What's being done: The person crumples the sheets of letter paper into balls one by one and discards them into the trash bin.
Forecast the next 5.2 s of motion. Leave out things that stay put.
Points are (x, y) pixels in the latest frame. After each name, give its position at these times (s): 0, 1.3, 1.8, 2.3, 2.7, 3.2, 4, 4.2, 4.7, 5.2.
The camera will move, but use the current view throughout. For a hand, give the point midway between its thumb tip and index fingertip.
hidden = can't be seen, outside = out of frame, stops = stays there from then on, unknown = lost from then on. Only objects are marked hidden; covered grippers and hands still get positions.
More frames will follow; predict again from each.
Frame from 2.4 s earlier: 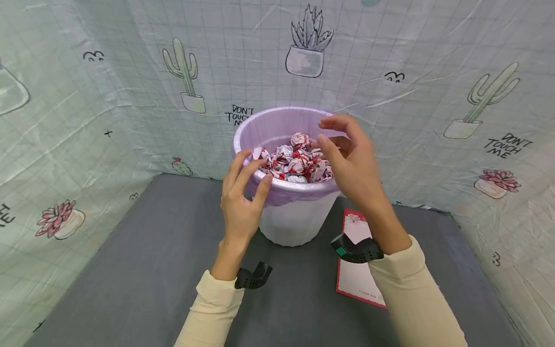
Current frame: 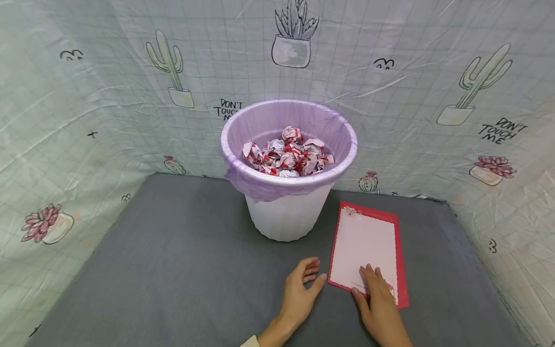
red-bordered letter paper sheet: (363, 254) (353, 256) (352, 252) (321, 269) (301, 265) (298, 280) (270, 304) (270, 298) (278, 266) (239, 289)
left hand: (321, 267) (319, 274) (323, 274) (300, 276) (290, 265) (288, 245) (257, 244) (261, 239) (291, 251) (284, 266)
right hand: (355, 281) (339, 290) (363, 257) (326, 257) (314, 264) (330, 258) (290, 280) (306, 265) (333, 263) (292, 290)

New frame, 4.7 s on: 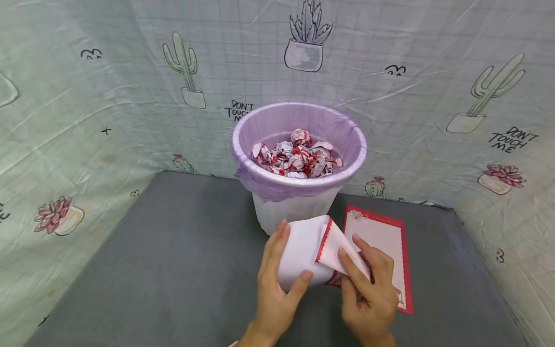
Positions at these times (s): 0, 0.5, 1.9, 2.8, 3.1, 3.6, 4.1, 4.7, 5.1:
red-bordered letter paper sheet: (314, 252) (290, 273) (272, 276) (288, 292) (296, 300) (280, 291) (272, 290) (275, 298) (295, 297)
left hand: (300, 250) (295, 264) (256, 253) (278, 265) (291, 292) (285, 280) (260, 265) (268, 269) (290, 271)
right hand: (342, 263) (301, 289) (292, 293) (303, 307) (312, 310) (289, 313) unknown

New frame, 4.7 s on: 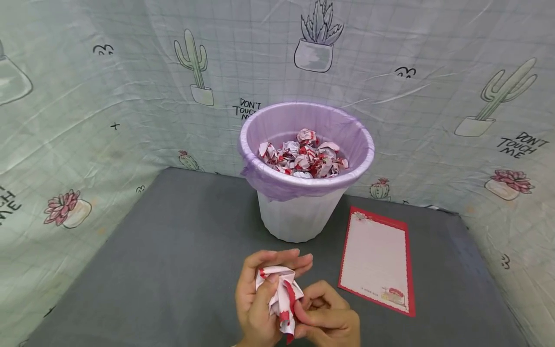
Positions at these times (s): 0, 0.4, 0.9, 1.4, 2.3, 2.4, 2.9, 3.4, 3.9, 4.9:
red-bordered letter paper sheet: (283, 297) (302, 296) (313, 298) (324, 297) (327, 280) (326, 281) (321, 284) (328, 283) (322, 273) (323, 280)
left hand: (275, 268) (298, 270) (309, 286) (323, 289) (322, 287) (320, 286) (318, 292) (329, 292) (321, 284) (319, 283)
right hand: (294, 320) (304, 315) (312, 305) (325, 297) (328, 279) (327, 282) (323, 285) (337, 264) (321, 272) (325, 282)

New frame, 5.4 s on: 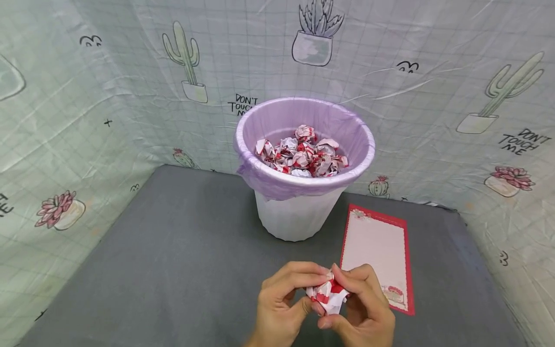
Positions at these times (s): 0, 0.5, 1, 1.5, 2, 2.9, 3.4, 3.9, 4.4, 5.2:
red-bordered letter paper sheet: (328, 294) (330, 304) (328, 306) (331, 306) (334, 306) (331, 291) (330, 285) (329, 284) (335, 299) (332, 288)
left hand: (323, 297) (321, 306) (316, 306) (314, 304) (323, 307) (320, 290) (316, 291) (320, 284) (324, 312) (327, 292)
right hand: (326, 297) (325, 304) (323, 298) (320, 305) (337, 303) (331, 292) (329, 290) (329, 283) (331, 299) (336, 275)

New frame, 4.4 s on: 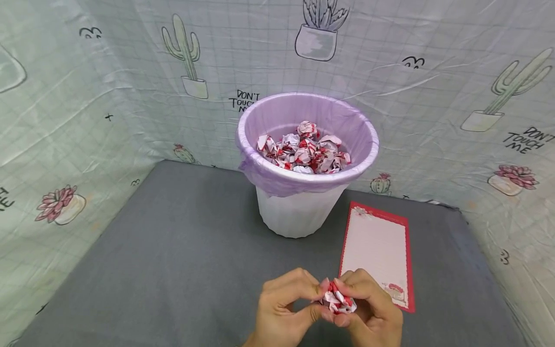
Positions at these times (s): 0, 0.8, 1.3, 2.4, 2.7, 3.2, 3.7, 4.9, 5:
red-bordered letter paper sheet: (337, 298) (334, 287) (328, 282) (328, 307) (326, 289) (329, 283) (326, 289) (339, 288) (346, 290)
left hand: (327, 310) (330, 291) (327, 286) (318, 312) (313, 289) (317, 291) (314, 299) (325, 300) (325, 305)
right hand: (333, 297) (338, 273) (336, 273) (333, 307) (322, 292) (325, 284) (325, 286) (336, 281) (343, 281)

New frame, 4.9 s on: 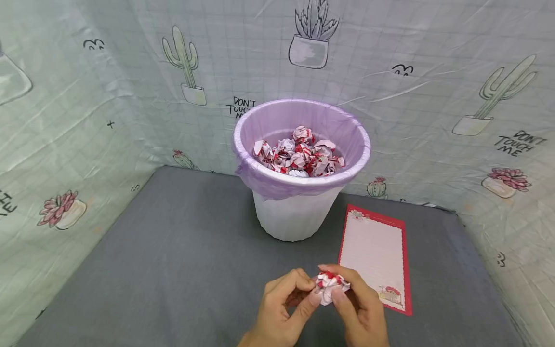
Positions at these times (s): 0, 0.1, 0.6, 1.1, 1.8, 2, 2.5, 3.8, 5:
red-bordered letter paper sheet: (330, 286) (337, 288) (320, 294) (327, 297) (334, 304) (338, 303) (334, 300) (327, 305) (323, 276)
left hand: (316, 298) (317, 303) (304, 311) (311, 311) (323, 314) (328, 314) (328, 309) (321, 300) (314, 275)
right hand: (328, 280) (334, 280) (326, 276) (333, 279) (335, 298) (334, 297) (329, 291) (329, 311) (323, 276)

